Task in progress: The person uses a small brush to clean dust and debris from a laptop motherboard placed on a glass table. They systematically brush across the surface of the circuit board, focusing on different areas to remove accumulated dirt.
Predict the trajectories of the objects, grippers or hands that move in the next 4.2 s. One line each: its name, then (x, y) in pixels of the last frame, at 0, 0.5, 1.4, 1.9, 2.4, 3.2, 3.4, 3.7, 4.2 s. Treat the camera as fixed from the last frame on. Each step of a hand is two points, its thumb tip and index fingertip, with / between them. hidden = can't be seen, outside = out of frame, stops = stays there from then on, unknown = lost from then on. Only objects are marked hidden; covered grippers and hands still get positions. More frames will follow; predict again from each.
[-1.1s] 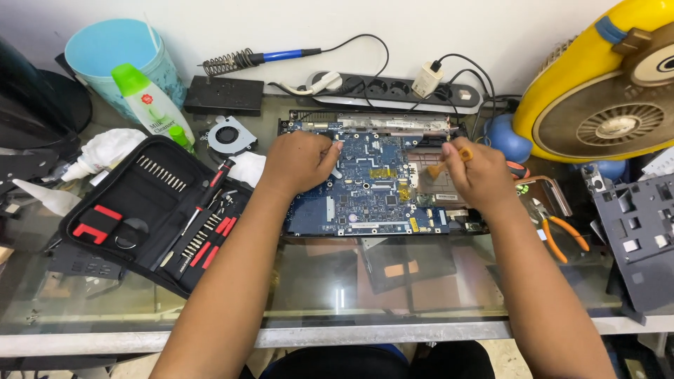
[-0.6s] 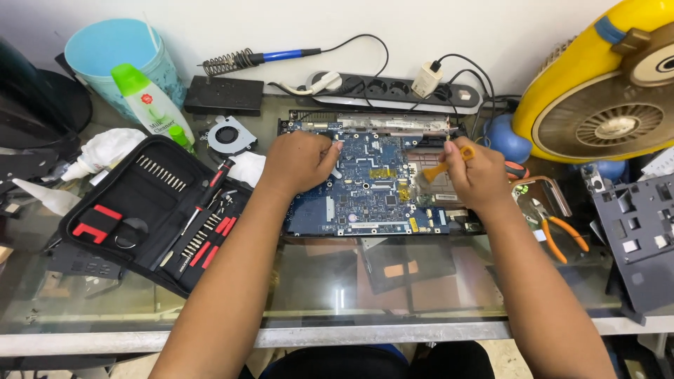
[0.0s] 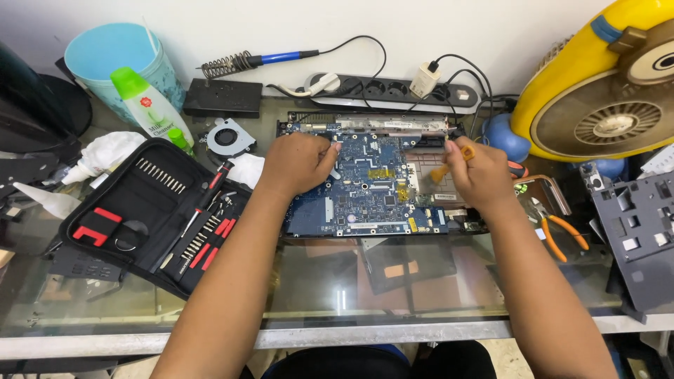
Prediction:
small orange-handled brush: (445, 166) (445, 164) (434, 173) (437, 170) (439, 168) (444, 178) (438, 181) (436, 178) (431, 173)
right hand: (447, 146)/(450, 165) (447, 146)/(450, 163) (432, 163)/(435, 168) (435, 161)/(440, 168) (439, 158)/(442, 166) (434, 160)/(443, 176) (432, 161)/(439, 178) (432, 157)/(440, 176) (435, 151)/(432, 172)

